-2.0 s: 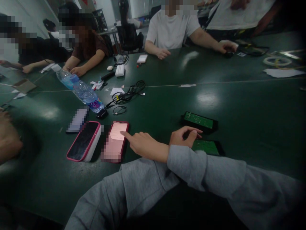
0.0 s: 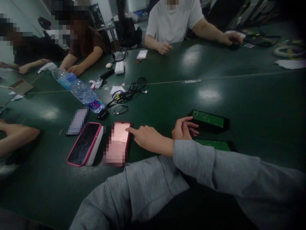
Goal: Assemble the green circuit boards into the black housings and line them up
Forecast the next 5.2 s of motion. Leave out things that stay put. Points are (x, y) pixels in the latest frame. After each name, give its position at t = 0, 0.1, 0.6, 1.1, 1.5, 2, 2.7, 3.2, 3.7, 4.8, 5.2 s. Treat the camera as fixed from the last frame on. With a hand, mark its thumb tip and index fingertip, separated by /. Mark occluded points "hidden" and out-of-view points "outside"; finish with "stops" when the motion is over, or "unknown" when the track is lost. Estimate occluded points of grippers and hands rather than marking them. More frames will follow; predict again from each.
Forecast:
black plastic housing: (232, 146) (232, 146) (232, 146) (232, 146) (232, 146) (232, 146) hidden hidden hidden hidden (213, 154)
left hand: (185, 118)/(191, 118) (185, 118)/(191, 118) (185, 119)/(192, 118) (186, 120)/(193, 118) (187, 119)/(193, 118) (191, 120)/(194, 119) (203, 127)/(201, 123) (201, 127)/(202, 124) (203, 127)/(204, 125) (163, 111)/(163, 108) (215, 142)/(211, 131)
right hand: (136, 136)/(127, 128) (135, 136)/(125, 129) (137, 137)/(126, 130) (136, 143)/(124, 139) (153, 143)/(137, 134) (182, 170)/(160, 158) (232, 157)/(220, 149) (217, 154)/(212, 141) (212, 154)/(208, 138) (211, 153)/(206, 136) (213, 156)/(212, 138)

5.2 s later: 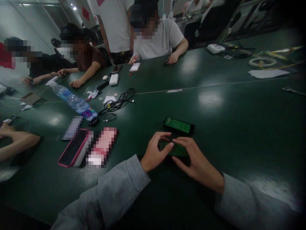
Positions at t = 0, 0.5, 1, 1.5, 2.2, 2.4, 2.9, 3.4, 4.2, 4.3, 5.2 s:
green circuit board with small display: (174, 149) (169, 146) (167, 135) (162, 135) (151, 122) (153, 123) (151, 121) stops
black plastic housing: (176, 156) (180, 150) (167, 142) (165, 144) (153, 128) stops
green circuit board with small display: (178, 125) (178, 125) (174, 126) (173, 132) (173, 121) (178, 116) (185, 111) hidden hidden hidden hidden
black plastic housing: (179, 131) (179, 131) (184, 134) (179, 144) (175, 128) (182, 122) (188, 111) (188, 109) (183, 108) stops
left hand: (174, 145)/(174, 136) (166, 137)/(165, 131) (160, 121)/(157, 117) (170, 137)/(155, 121) (161, 126)/(142, 113) (165, 131)/(144, 115) (165, 129)/(144, 115) (162, 126)/(148, 119) (145, 118)/(141, 114) (141, 117)/(139, 113) (145, 113)/(146, 108)
right hand: (175, 157)/(173, 142) (190, 129)/(195, 116) (182, 135)/(182, 125) (170, 153)/(181, 131) (174, 132)/(180, 118) (182, 126)/(186, 114) (185, 122)/(190, 109) (189, 119)/(193, 104) (179, 120)/(182, 108) (180, 120)/(181, 107) (180, 116)/(186, 104)

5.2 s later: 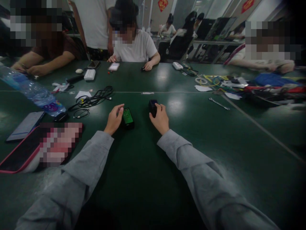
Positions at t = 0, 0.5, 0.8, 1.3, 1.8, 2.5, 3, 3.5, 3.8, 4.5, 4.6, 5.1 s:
green circuit board with small display: (128, 116) (127, 117) (128, 116) (129, 117) (128, 118) (134, 111) hidden hidden hidden (136, 107) stops
black plastic housing: (129, 125) (129, 125) (129, 125) (130, 125) (133, 120) (137, 108) (133, 109) (133, 107) (136, 101) (122, 108) stops
black plastic housing: (153, 107) (161, 97) (170, 99) (167, 104) stops
right hand: (151, 113)/(156, 104) (159, 105)/(165, 94) (167, 104)/(174, 95) (165, 102)/(170, 95) (129, 121)/(132, 115) (138, 113)/(144, 106) (134, 120)/(129, 110) (130, 118)/(132, 107) (131, 113)/(134, 101) (121, 120)/(120, 108) (126, 121)/(126, 110) (153, 119)/(154, 109)

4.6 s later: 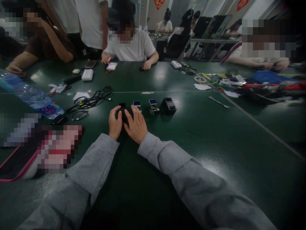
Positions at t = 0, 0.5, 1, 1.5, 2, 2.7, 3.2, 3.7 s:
left hand: (120, 112)/(120, 107) (123, 111)/(125, 108) (139, 121)/(143, 113) (137, 120)/(140, 112) (130, 118)/(130, 110) (137, 123)/(145, 115) (120, 112)/(122, 107) (120, 112)/(121, 107)
right hand: (126, 122)/(126, 110) (154, 119)/(155, 109) (154, 119)/(155, 111) (158, 116)/(158, 107) (164, 114)/(165, 106) (152, 119)/(150, 112) (169, 109)/(170, 105) (171, 108)/(171, 105)

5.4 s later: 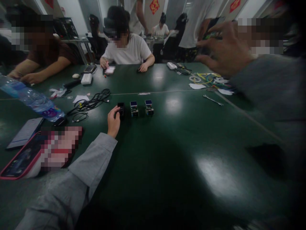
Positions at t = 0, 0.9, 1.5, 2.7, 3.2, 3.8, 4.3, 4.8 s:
black plastic housing: (121, 110) (121, 111) (121, 112) (121, 111) (120, 111) (121, 111) (121, 111) (127, 112)
green circuit board with small display: (149, 107) (149, 108) (150, 109) hidden hidden (208, 134) (117, 154) (117, 154)
black plastic housing: (268, 160) (268, 160) (268, 160) (268, 160) (232, 147) (206, 137) (120, 155) (120, 155)
right hand: (212, 54)/(204, 59) (150, 111)/(151, 107) (155, 107)/(156, 104) unknown

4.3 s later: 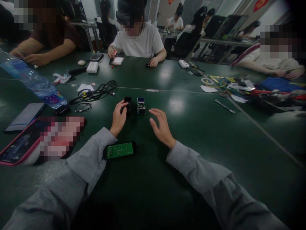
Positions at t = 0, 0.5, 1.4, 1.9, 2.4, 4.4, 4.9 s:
green circuit board with small display: (141, 105) (143, 106) (172, 134) (215, 149) (303, 180) hidden hidden
black plastic housing: (128, 105) (133, 108) (133, 107) (133, 108) (135, 108) (242, 142) (137, 113)
left hand: (125, 108)/(128, 104) (130, 109)/(132, 105) (130, 110)/(132, 106) (131, 110)/(133, 106) (129, 112)/(131, 103) (128, 112)/(133, 110) (135, 110)/(135, 104)
right hand: (151, 120)/(149, 111) (143, 119)/(142, 110) (170, 141)/(173, 134) unknown

